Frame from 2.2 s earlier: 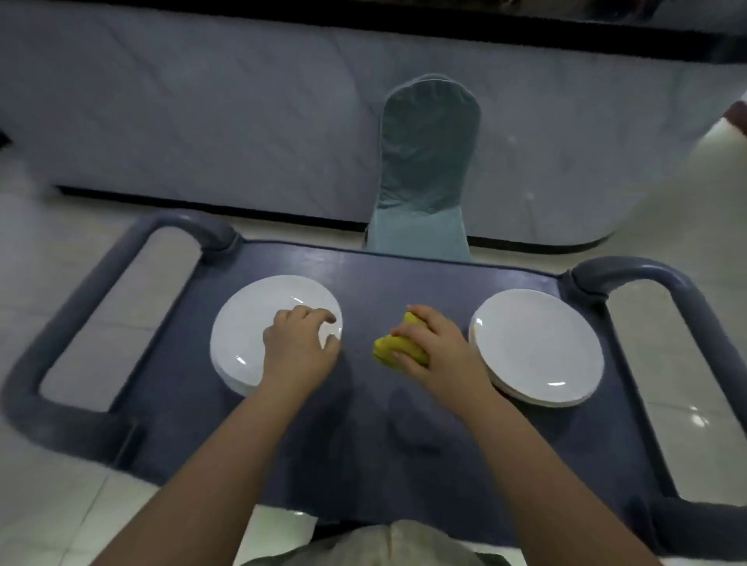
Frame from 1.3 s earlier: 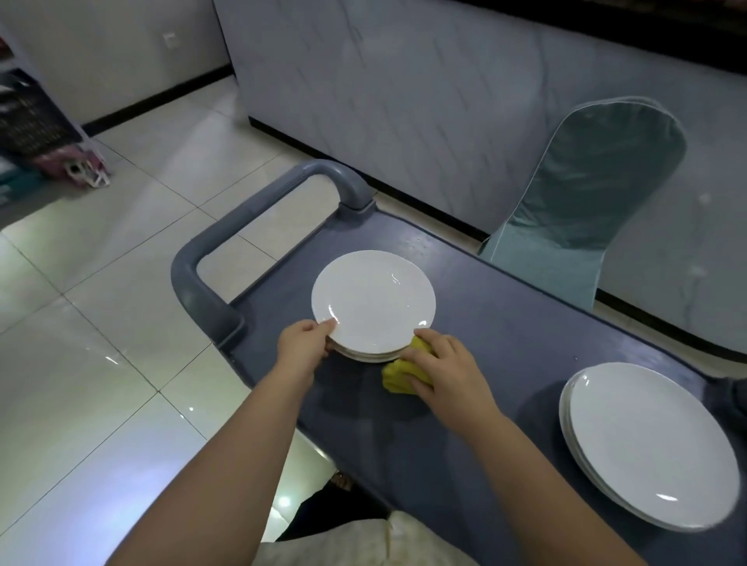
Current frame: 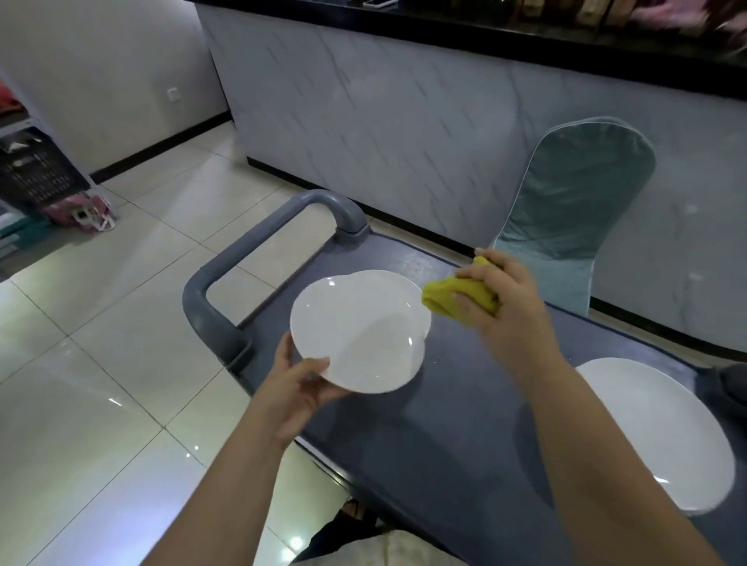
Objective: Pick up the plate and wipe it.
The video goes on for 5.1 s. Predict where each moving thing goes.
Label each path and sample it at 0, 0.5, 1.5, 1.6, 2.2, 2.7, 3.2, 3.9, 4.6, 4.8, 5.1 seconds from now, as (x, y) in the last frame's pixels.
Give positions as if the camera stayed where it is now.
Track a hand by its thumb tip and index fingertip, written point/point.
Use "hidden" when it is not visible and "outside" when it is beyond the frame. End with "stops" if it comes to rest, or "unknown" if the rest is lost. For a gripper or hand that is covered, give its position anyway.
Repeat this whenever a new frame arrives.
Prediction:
yellow cloth with black trim: (458, 294) (445, 322) (471, 299) (444, 318) (511, 297) (495, 293) (491, 303) (574, 332) (596, 311) (606, 297) (497, 287)
white round plate: (357, 334) (426, 329) (485, 349) (478, 347) (486, 347) (495, 330) (515, 326) (534, 334) (480, 342) (467, 351) (464, 357)
left hand: (333, 364)/(314, 322) (404, 368)/(391, 312) (438, 376)/(443, 318) (430, 369)/(436, 315) (441, 380)/(453, 318) (450, 358)/(455, 304) (470, 356)/(471, 300) (489, 374)/(497, 316) (460, 274)/(461, 279) (470, 292)/(461, 300) (472, 299)/(454, 309)
right hand: (453, 296)/(457, 277) (428, 336)/(453, 280) (452, 301)/(469, 254) (428, 322)/(436, 273) (494, 294)/(504, 263) (475, 294)/(490, 260) (473, 312)/(482, 279) (562, 330)/(573, 310) (596, 277)/(600, 273) (603, 223)/(606, 230) (493, 298)/(499, 291)

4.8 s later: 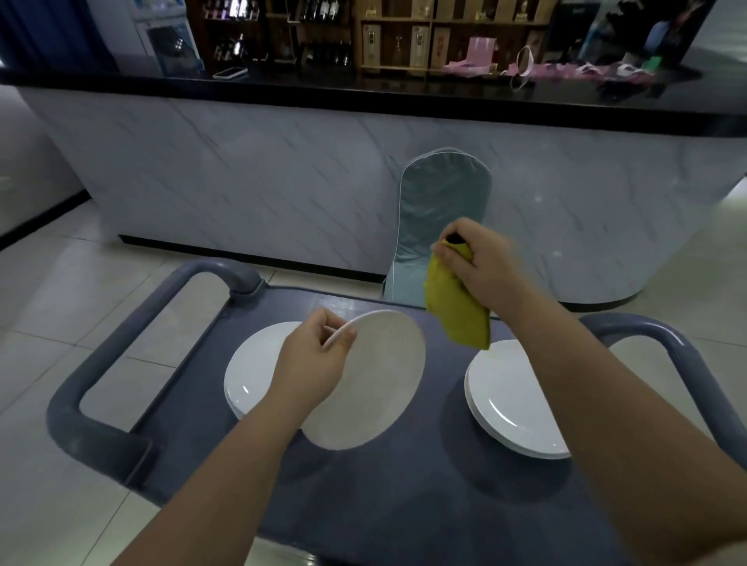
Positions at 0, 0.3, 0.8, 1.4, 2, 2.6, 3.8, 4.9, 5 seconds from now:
yellow cloth with black trim: (455, 300) (371, 315) (402, 366) (426, 396) (465, 381) (491, 372) (512, 372) (508, 381) (507, 377)
white round plate: (364, 379) (362, 386) (363, 391) (394, 404) (422, 373) (441, 348) (463, 379) (459, 364) (468, 372)
left hand: (353, 325)/(347, 334) (357, 330)/(342, 345) (370, 354)/(353, 368) (370, 361)/(372, 353) (369, 320)/(374, 329) (377, 307)/(379, 330) (515, 311)/(486, 320) (406, 318)/(408, 324) (464, 316)/(452, 306)
right hand: (434, 243)/(440, 247) (370, 326)/(376, 318) (384, 390)/(369, 327) (415, 371)/(433, 372) (456, 352)/(472, 356) (489, 337)/(499, 335) (502, 336)/(512, 343) (511, 343)/(517, 346) (506, 339)/(511, 339)

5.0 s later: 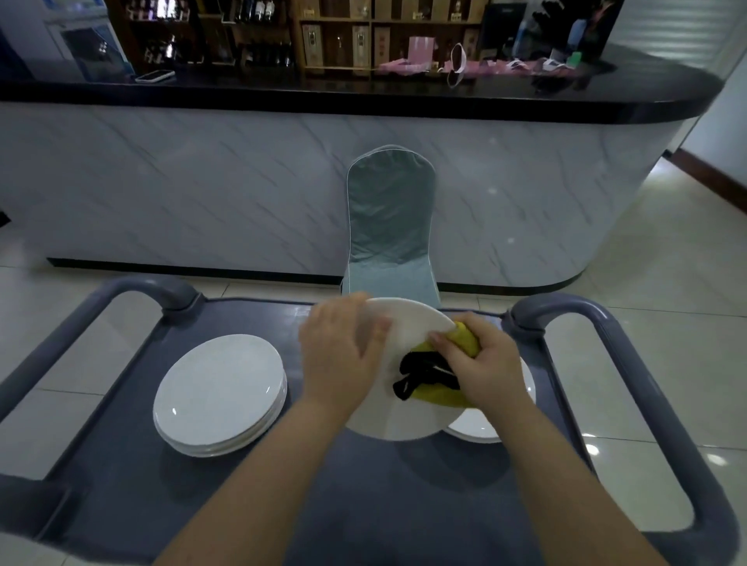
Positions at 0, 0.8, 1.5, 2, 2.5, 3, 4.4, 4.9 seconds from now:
yellow cloth with black trim: (434, 369) (439, 336) (438, 289) (373, 365) (409, 380) (439, 362) (389, 328) (433, 341)
white round plate: (394, 369) (395, 350) (382, 338) (385, 341) (391, 354) (385, 361) (406, 393) (364, 350)
left hand: (384, 313)/(375, 304) (355, 333)/(383, 359) (360, 361)/(358, 340) (355, 372)/(362, 354) (364, 387)/(366, 365) (362, 402)/(360, 374) (384, 412)/(375, 383) (334, 378)/(332, 356)
right hand: (431, 331)/(436, 330) (441, 339)/(435, 330) (438, 265)/(448, 261) (367, 391)/(355, 356) (397, 400)/(393, 374) (428, 376)/(426, 351) (381, 349)/(375, 326) (427, 359)/(420, 335)

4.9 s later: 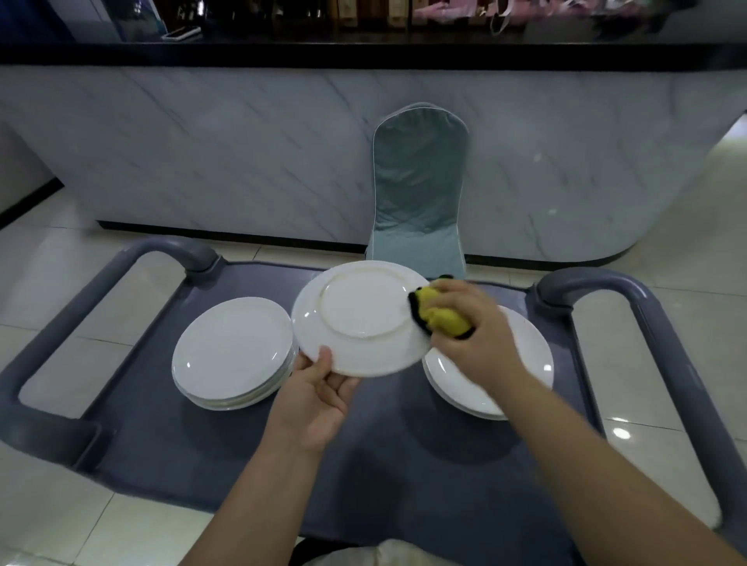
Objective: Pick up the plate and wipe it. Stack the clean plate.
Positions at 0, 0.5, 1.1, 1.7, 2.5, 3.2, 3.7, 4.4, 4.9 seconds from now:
yellow cloth with black trim: (439, 312) (386, 391) (397, 382) (409, 381) (415, 375) (504, 462) (479, 451) (271, 343) (246, 359)
white round plate: (365, 317) (376, 322) (380, 341) (358, 325) (414, 316) (486, 318) (478, 353) (470, 356) (470, 356)
left hand: (333, 344)/(332, 322) (352, 348)/(353, 331) (343, 367)/(348, 342) (313, 348)/(321, 329) (370, 321)/(372, 310) (432, 341)/(462, 338) (429, 406)/(442, 400) (197, 347)/(196, 343) (197, 371)/(173, 395)
right hand: (431, 330)/(425, 305) (373, 409)/(370, 398) (394, 408)/(384, 383) (395, 400)/(391, 376) (398, 396)/(401, 368) (485, 467)/(492, 432) (464, 454)/(469, 423) (263, 357)/(261, 339) (240, 377)/(232, 356)

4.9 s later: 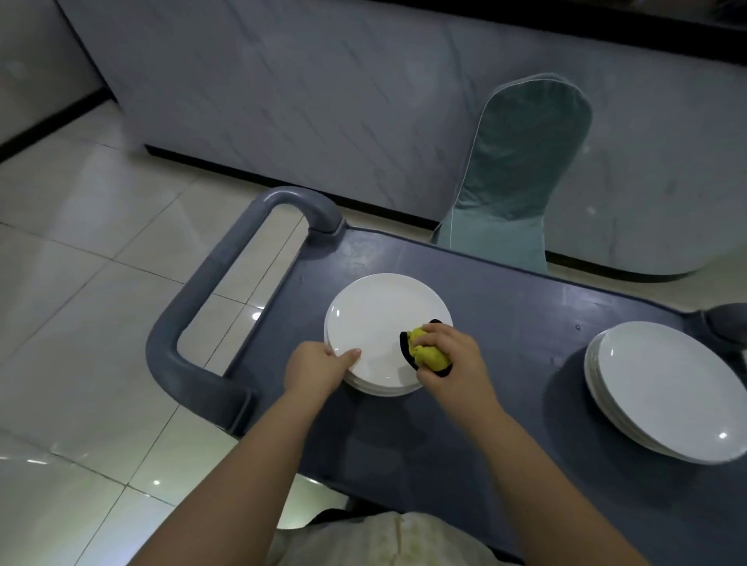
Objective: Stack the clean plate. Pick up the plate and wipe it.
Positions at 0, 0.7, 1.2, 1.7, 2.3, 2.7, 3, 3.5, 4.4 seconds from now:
yellow cloth with black trim: (427, 351) (432, 352) (443, 348) (440, 336) (406, 307) (518, 307) (529, 400) (589, 400) (600, 420)
white round plate: (388, 330) (376, 335) (352, 321) (340, 288) (418, 331) (489, 361) (492, 352) (541, 370) (551, 376)
left hand: (356, 350)/(335, 374) (339, 358)/(335, 381) (313, 323)/(309, 319) (323, 256)/(313, 225) (386, 365)/(382, 308) (448, 387)/(455, 331) (451, 381)/(463, 325) (508, 400)/(518, 344) (516, 402)/(524, 349)
right hand: (421, 369)/(410, 345) (429, 369)/(419, 347) (435, 365)/(426, 340) (433, 356)/(424, 330) (394, 327)/(393, 301) (499, 328)/(509, 294) (511, 422)/(509, 383) (567, 418)/(572, 381) (579, 441)/(581, 399)

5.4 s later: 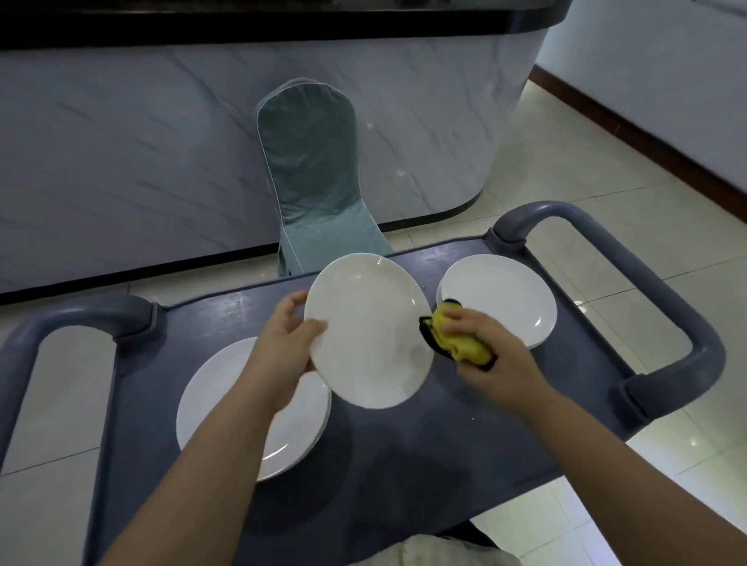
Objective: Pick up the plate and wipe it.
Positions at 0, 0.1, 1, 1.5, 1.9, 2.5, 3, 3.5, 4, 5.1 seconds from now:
yellow cloth with black trim: (458, 336) (455, 312) (425, 281) (422, 302) (418, 299) (436, 324) (423, 317) (446, 327) (482, 337) (482, 300)
white round plate: (370, 330) (363, 329) (373, 345) (365, 351) (373, 330) (385, 354) (379, 347) (403, 340) (407, 316) (421, 306)
left hand: (321, 320)/(323, 296) (319, 280)/(320, 276) (385, 299)/(366, 305) (374, 307)/(355, 317) (372, 292)/(367, 296) (381, 314)/(374, 319) (376, 305)/(372, 308) (394, 311)/(395, 301) (349, 257)/(362, 267) (450, 245)/(428, 250)
right hand: (458, 361)/(442, 326) (455, 339)/(443, 294) (418, 303)/(422, 248) (411, 336)/(409, 253) (386, 332)/(386, 262) (407, 350)/(407, 292) (395, 329)/(407, 301) (426, 313)/(446, 320) (463, 294)/(480, 303) (458, 266)/(473, 274)

